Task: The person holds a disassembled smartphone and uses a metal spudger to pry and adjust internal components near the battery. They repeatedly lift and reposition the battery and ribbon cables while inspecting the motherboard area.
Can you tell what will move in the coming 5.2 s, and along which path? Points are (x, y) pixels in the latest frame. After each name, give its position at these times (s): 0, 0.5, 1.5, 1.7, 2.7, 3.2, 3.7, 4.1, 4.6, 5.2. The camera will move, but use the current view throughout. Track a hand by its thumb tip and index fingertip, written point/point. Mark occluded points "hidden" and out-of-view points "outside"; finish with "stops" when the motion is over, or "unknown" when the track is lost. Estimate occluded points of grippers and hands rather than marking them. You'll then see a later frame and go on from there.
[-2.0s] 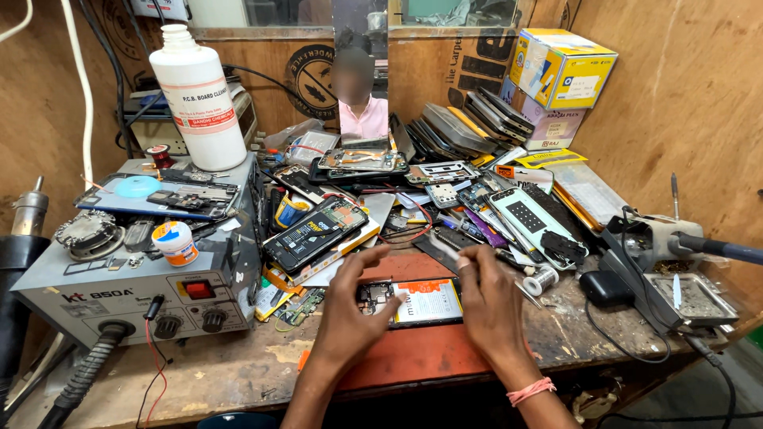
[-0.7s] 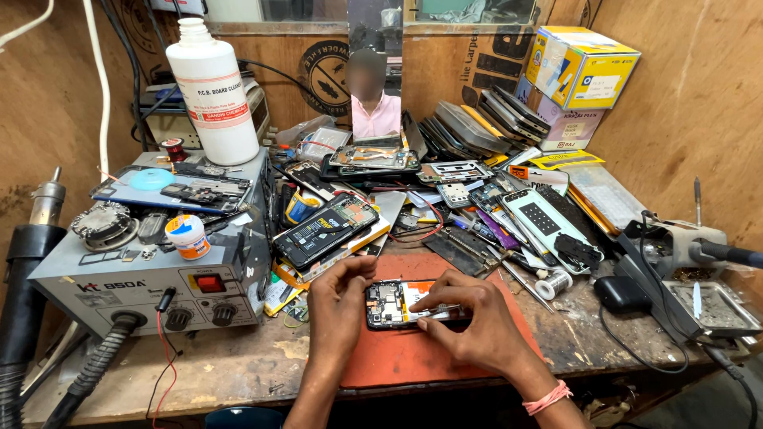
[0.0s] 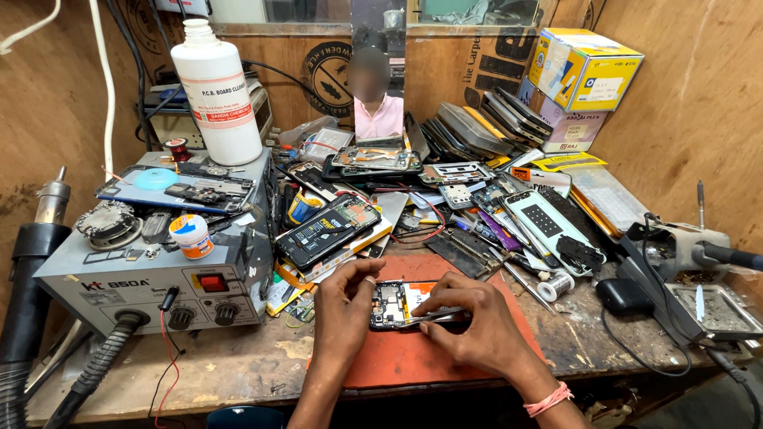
metal spudger: (436, 317) (438, 321) (435, 315) (434, 315) (431, 313) (439, 298) (475, 275) (536, 323) stops
right hand: (426, 326)/(420, 314) (428, 334)/(421, 320) (416, 330)/(406, 314) (417, 329)/(407, 313) (416, 326)/(407, 308) (423, 306)/(417, 283) (470, 279)/(471, 269) (433, 308)/(429, 270) (429, 332)/(421, 261) (426, 321)/(423, 259)

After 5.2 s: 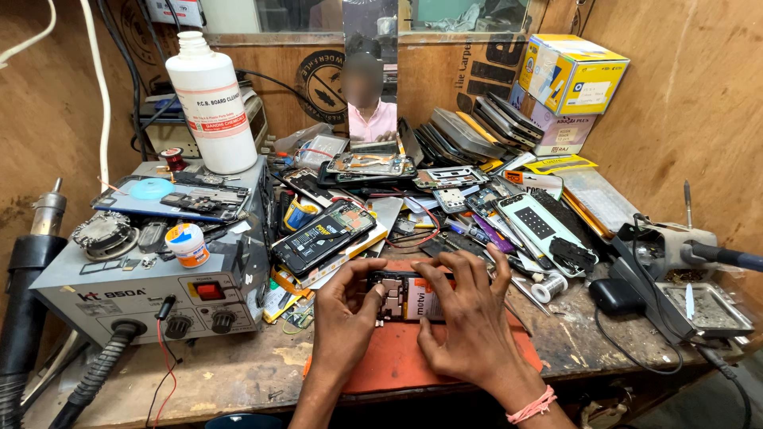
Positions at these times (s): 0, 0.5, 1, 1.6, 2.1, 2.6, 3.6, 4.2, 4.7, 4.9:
opened smartphone with white-orange battery: (411, 297) (403, 273) (408, 269) (427, 263) (435, 278) (435, 278) (438, 276) (440, 292) (443, 299) (444, 300)
left hand: (381, 288)/(384, 263) (362, 276)/(358, 268) (384, 286)/(365, 249) (391, 278)/(394, 267) (363, 282)/(354, 261) (380, 276)/(379, 285) (394, 263)/(393, 257) (410, 273)/(409, 250) (432, 278)/(430, 256) (437, 281)/(432, 261)
right hand: (422, 325)/(419, 262) (430, 292)/(454, 235) (447, 284)/(449, 263) (436, 286)/(441, 270) (446, 285)/(440, 266) (446, 285)/(442, 269) (451, 282)/(446, 265) (445, 292)/(430, 278) (444, 276)/(433, 285) (444, 273)/(438, 289)

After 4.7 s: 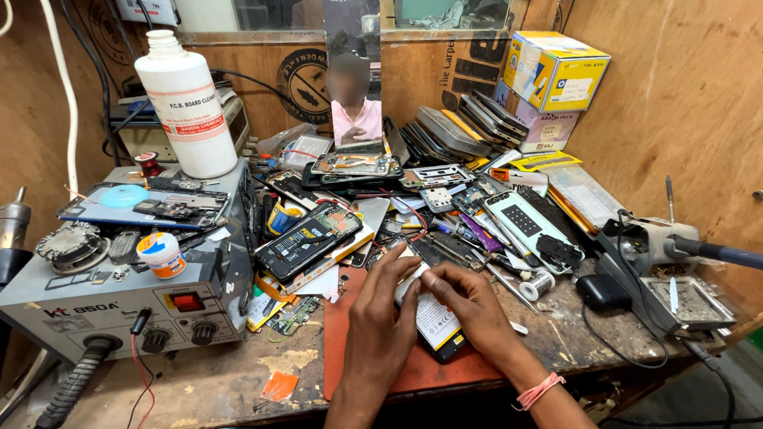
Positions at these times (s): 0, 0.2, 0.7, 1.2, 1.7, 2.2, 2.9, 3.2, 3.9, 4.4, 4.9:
opened smartphone with white-orange battery: (428, 304) (429, 304) (429, 306) (427, 308) (427, 310) (426, 310) (428, 310) (422, 298) (407, 276) (416, 274) (422, 272)
left hand: (416, 283)/(414, 261) (421, 286)/(417, 266) (421, 286)/(417, 272) (414, 283)/(410, 279) (412, 284)/(408, 279) (413, 286)/(408, 282) (414, 285)/(410, 278) (390, 271)/(344, 239) (386, 263)/(377, 243) (413, 265)/(396, 238) (402, 259)/(407, 240)
right hand: (429, 280)/(419, 289) (429, 276)/(423, 293) (432, 277)/(422, 288) (425, 288)/(417, 289) (426, 288)/(416, 289) (424, 287)/(415, 291) (425, 286)/(418, 292) (435, 277)/(429, 282) (440, 271)/(433, 263) (439, 280)/(440, 269) (435, 267)/(436, 256)

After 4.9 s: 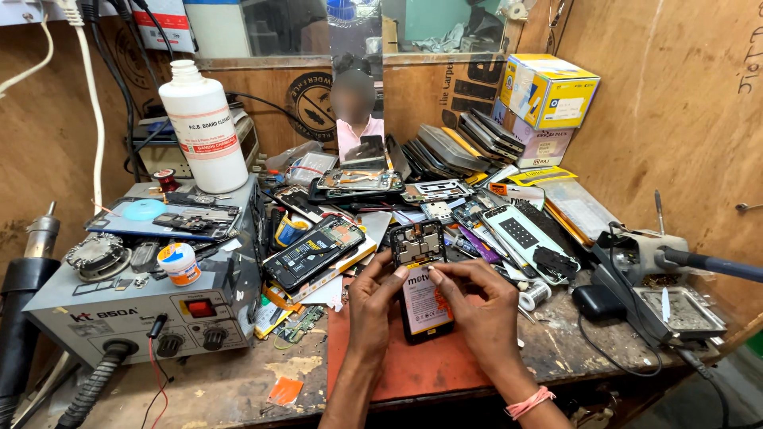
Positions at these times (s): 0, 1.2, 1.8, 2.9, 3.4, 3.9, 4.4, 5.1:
left hand: (403, 268)/(408, 251) (404, 265)/(409, 246) (401, 263)/(403, 241) (400, 266)/(402, 248) (384, 259)/(387, 248) (390, 250)/(393, 236) (379, 252)/(387, 245) (377, 252)/(383, 246)
right hand: (434, 276)/(435, 265) (413, 248)/(415, 244) (410, 248)/(412, 245) (410, 256)/(414, 252) (403, 279)/(411, 267) (412, 269)/(416, 255) (403, 274)/(406, 262) (400, 275)/(402, 261)

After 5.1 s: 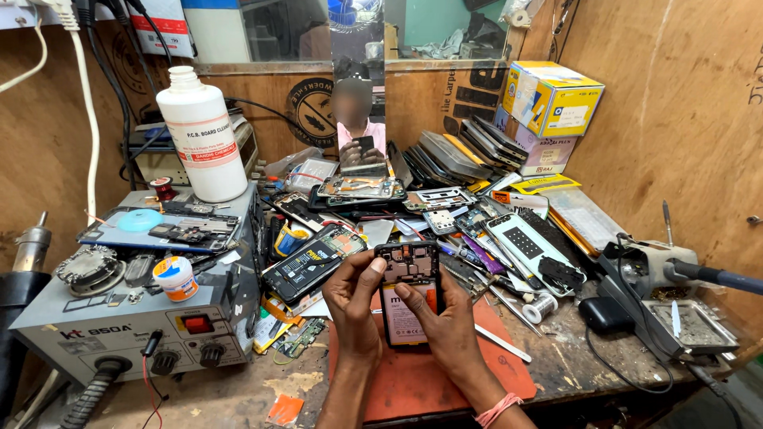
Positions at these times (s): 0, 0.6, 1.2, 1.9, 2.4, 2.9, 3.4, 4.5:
left hand: (376, 264)/(383, 257) (381, 257)/(385, 245) (388, 262)/(389, 248) (364, 261)/(387, 256) (355, 293)/(351, 286) (359, 341)/(352, 339) (369, 261)/(370, 255) (383, 267)/(379, 264)
right hand: (400, 288)/(402, 272) (405, 281)/(401, 278) (406, 284)/(400, 276) (416, 293)/(404, 281) (417, 290)/(406, 286) (415, 288)/(403, 284) (414, 285)/(401, 279) (408, 295)/(398, 280)

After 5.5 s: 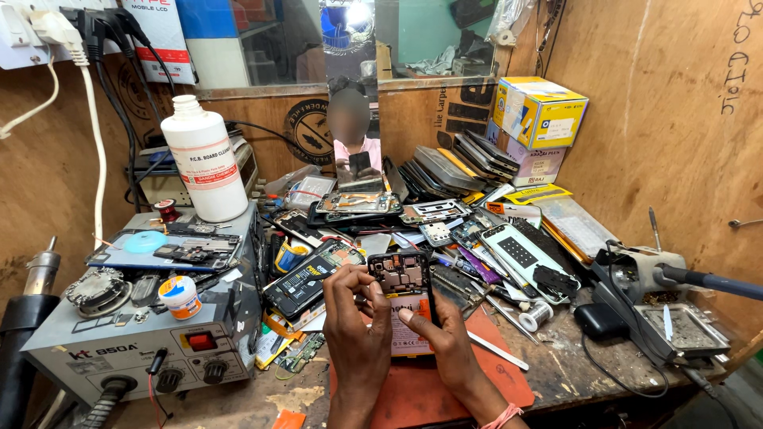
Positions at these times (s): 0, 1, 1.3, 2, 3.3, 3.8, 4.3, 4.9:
opened smartphone with white-orange battery: (404, 306) (403, 305) (404, 307) (403, 306) (404, 306) (397, 298) (368, 305) (371, 294)
left hand: (376, 284)/(369, 281) (373, 283)/(369, 269) (371, 284)/(375, 277) (369, 284)/(375, 275) (396, 287)/(394, 285) (385, 282)/(387, 284) (350, 286)/(365, 288) (349, 281)/(357, 278)
right hand: (405, 312)/(394, 297) (404, 314)/(394, 295) (404, 314)/(394, 296) (405, 313)/(394, 299) (409, 313)/(395, 299) (407, 308)/(400, 305) (440, 289)/(420, 298) (381, 332)/(392, 296)

